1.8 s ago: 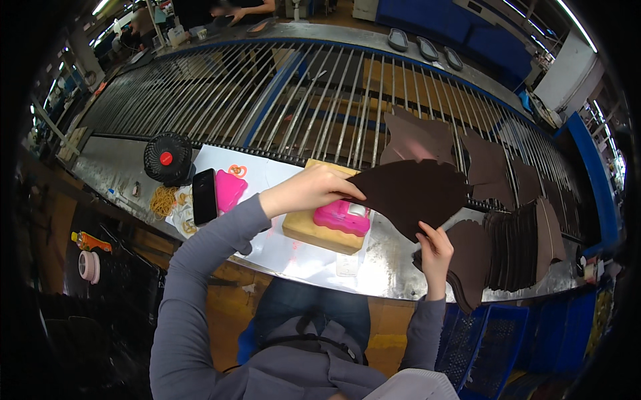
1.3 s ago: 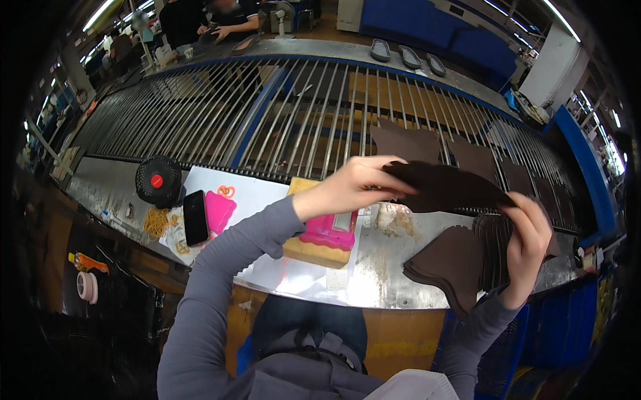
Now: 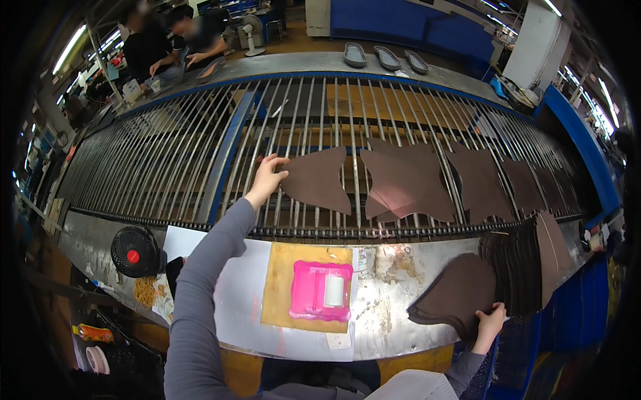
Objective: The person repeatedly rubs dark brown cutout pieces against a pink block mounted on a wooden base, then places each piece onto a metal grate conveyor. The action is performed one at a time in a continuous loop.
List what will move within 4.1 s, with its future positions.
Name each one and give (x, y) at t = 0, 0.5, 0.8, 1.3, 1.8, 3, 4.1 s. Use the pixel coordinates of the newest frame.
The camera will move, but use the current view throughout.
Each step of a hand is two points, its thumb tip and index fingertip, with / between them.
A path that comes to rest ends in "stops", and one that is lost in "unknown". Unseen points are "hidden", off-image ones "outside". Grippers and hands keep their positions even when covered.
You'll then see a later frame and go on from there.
dark brown cutout piece: (319, 178) (324, 217) (324, 217) (324, 217) (324, 217) hidden hidden
dark brown cutout piece: (461, 290) (478, 227) (268, 238) (246, 245) (303, 268) (327, 176) (327, 223)
left hand: (287, 176)/(288, 162) (313, 272)/(328, 255) (226, 274)/(231, 265) (207, 275)/(213, 266) (256, 278)/(267, 271) (298, 183)/(301, 175) (253, 258)/(260, 250)
right hand: (479, 314)/(494, 304) (504, 290)/(513, 266) (378, 284)/(362, 267) (326, 276)/(303, 262) (371, 284)/(356, 274) (389, 197)/(386, 184) (474, 315)/(489, 305)

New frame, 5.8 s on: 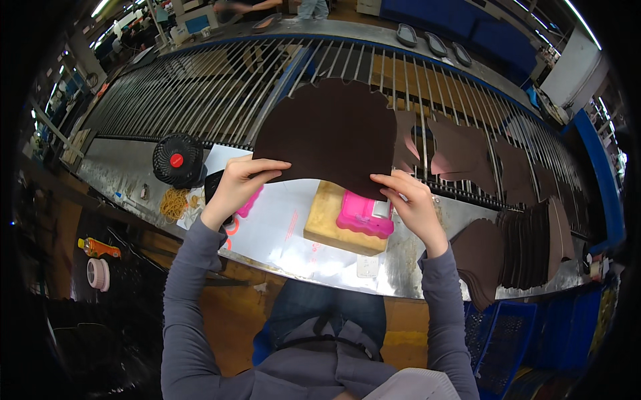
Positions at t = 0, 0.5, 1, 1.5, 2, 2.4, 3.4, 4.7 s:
dark brown cutout piece: (330, 135) (405, 175) (469, 205) (487, 182) (408, 83) (391, 85) (412, 111) (412, 111)
dark brown cutout piece: (479, 255) (479, 255) (479, 255) (479, 255) (479, 255) (479, 255) (472, 255) (345, 113)
left hand: (276, 174)/(286, 164) (334, 187)/(353, 181) (405, 209)/(424, 210) (448, 180)/(467, 182) (389, 91)/(393, 79) (390, 88)/(391, 79) (354, 114)/(356, 112) (284, 172)/(295, 154)
right hand: (385, 192)/(375, 175) (423, 222)/(419, 210) (489, 264)/(487, 251) (539, 177)/(537, 163) (518, 207)/(516, 191) (486, 292)/(492, 286) (478, 294)/(495, 289) (412, 184)/(406, 155)

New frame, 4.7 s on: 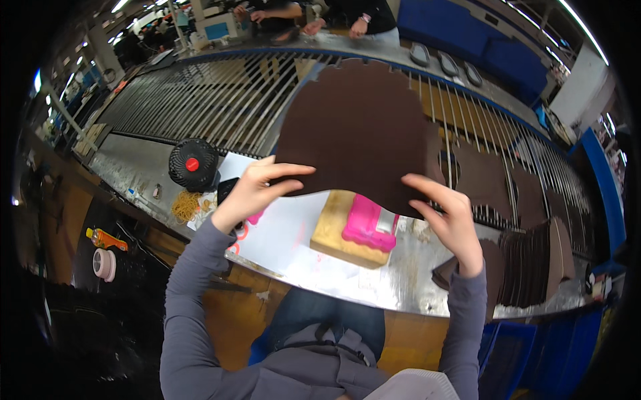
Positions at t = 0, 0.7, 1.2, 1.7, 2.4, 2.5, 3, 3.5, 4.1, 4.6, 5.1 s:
dark brown cutout piece: (356, 135) (335, 152) (394, 183) (470, 230) (489, 152) (469, 128) (414, 137) (426, 147) stops
dark brown cutout piece: (489, 270) (489, 270) (489, 270) (489, 270) (489, 270) (489, 270) (489, 270) (489, 270) (480, 268) (473, 272) (525, 233)
left hand: (296, 187)/(307, 170) (280, 191)/(290, 180) (328, 201)/(342, 195) (387, 221)/(413, 226) (443, 103)/(458, 95) (395, 79)/(407, 65) (210, 201)/(209, 192) (229, 193)/(231, 185) (256, 206)/(260, 197) (273, 220)/(278, 212) (332, 216)/(345, 212)
right hand: (415, 204)/(411, 176) (384, 208)/(376, 198) (422, 237)/(416, 226) (468, 279)/(466, 271) (515, 170)/(517, 161) (494, 151)/(495, 141) (423, 157)/(426, 152) (467, 197)/(474, 184) (478, 304)/(496, 297) (489, 304)/(503, 295) (554, 256)/(561, 235)

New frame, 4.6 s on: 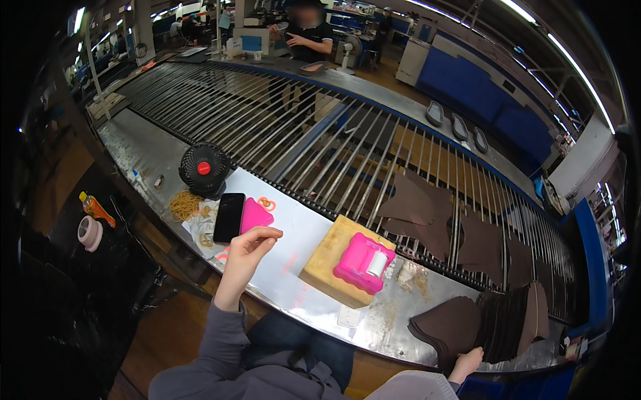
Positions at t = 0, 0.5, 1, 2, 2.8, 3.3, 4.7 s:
dark brown cutout piece: (449, 325) (505, 287) (360, 175) (367, 201) (438, 279) (494, 283) (373, 177)
left hand: (274, 242)/(281, 235) (335, 250)/(347, 249) (307, 211)/(315, 201) (298, 214)/(312, 206) (366, 248)/(385, 254) (438, 263)/(454, 266) (349, 172)/(357, 165)
right hand: (459, 359)/(474, 351) (530, 315)/(538, 297) (431, 231)/(440, 201) (391, 258)/(385, 240) (423, 314)/(423, 303) (495, 325)/(529, 307) (465, 359)/(470, 352)

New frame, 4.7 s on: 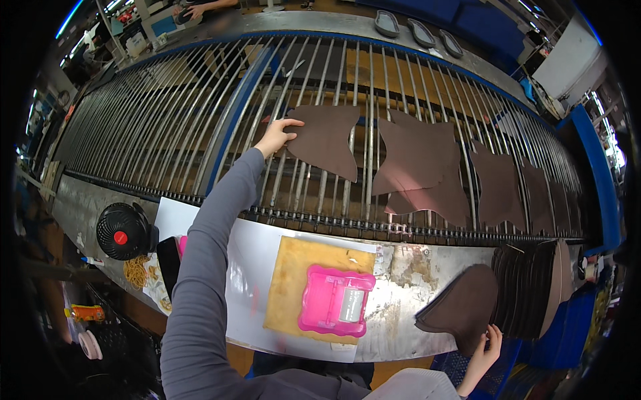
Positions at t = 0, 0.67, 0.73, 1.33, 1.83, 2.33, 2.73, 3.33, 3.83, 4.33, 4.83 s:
dark brown cutout piece: (322, 138) (330, 143) (330, 143) (330, 143) (330, 143) (330, 143) (330, 143) (343, 140) (347, 148) (352, 153) (354, 165)
dark brown cutout piece: (464, 305) (464, 305) (464, 305) (464, 305) (464, 305) (464, 305) (464, 305) (464, 305) (464, 305) (468, 304) (509, 225)
left hand: (294, 135)/(301, 123) (351, 206)/(361, 186) (349, 203)/(359, 184) (280, 305)/(273, 278) (287, 298)/(280, 294) (228, 315)/(231, 310) (238, 237)/(244, 221) (303, 134)/(299, 122) (305, 144)/(305, 130) (312, 148)/(309, 134) (338, 294)/(358, 277)
right hand: (485, 336)/(490, 327) (476, 343)/(481, 333) (479, 342)/(485, 332) (474, 313)/(487, 310) (468, 297)/(482, 292) (477, 303)/(489, 301) (473, 317)/(489, 312) (473, 329)/(493, 318) (473, 330)/(492, 320) (486, 335)/(496, 323) (530, 311)/(544, 288)

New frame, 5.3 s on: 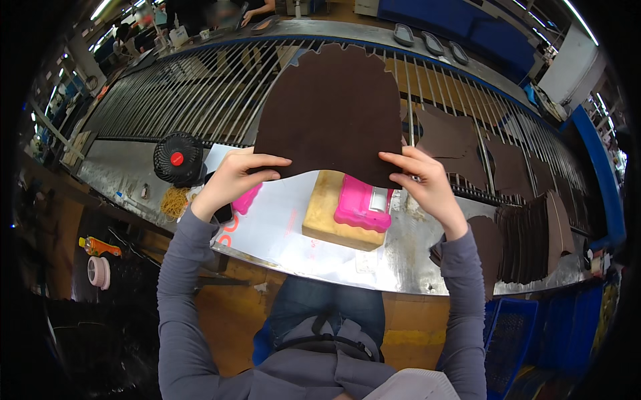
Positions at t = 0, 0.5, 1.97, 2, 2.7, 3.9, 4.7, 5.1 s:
dark brown cutout piece: (380, 121) (389, 109) (389, 109) (389, 109) hidden hidden hidden hidden
dark brown cutout piece: (330, 115) (323, 131) (457, 124) (447, 117) (386, 130) (402, 134) (402, 134) hidden
dark brown cutout piece: (482, 248) (482, 248) (482, 248) (482, 248) (482, 248) (472, 250) (514, 202) (395, 121)
left hand: (275, 175)/(286, 160) (266, 180)/(275, 168) (399, 161)/(411, 154) (391, 148)/(402, 141) (343, 141)/(344, 139) (304, 199)/(314, 191) (339, 215)/(356, 208) (312, 176)/(323, 155)
right hand: (396, 178)/(383, 153) (377, 187)/(366, 168) (502, 195)/(504, 184) (491, 182)/(491, 170) (432, 166)/(433, 159) (489, 283)/(500, 278) (536, 262)/(541, 245) (474, 181)/(471, 157)

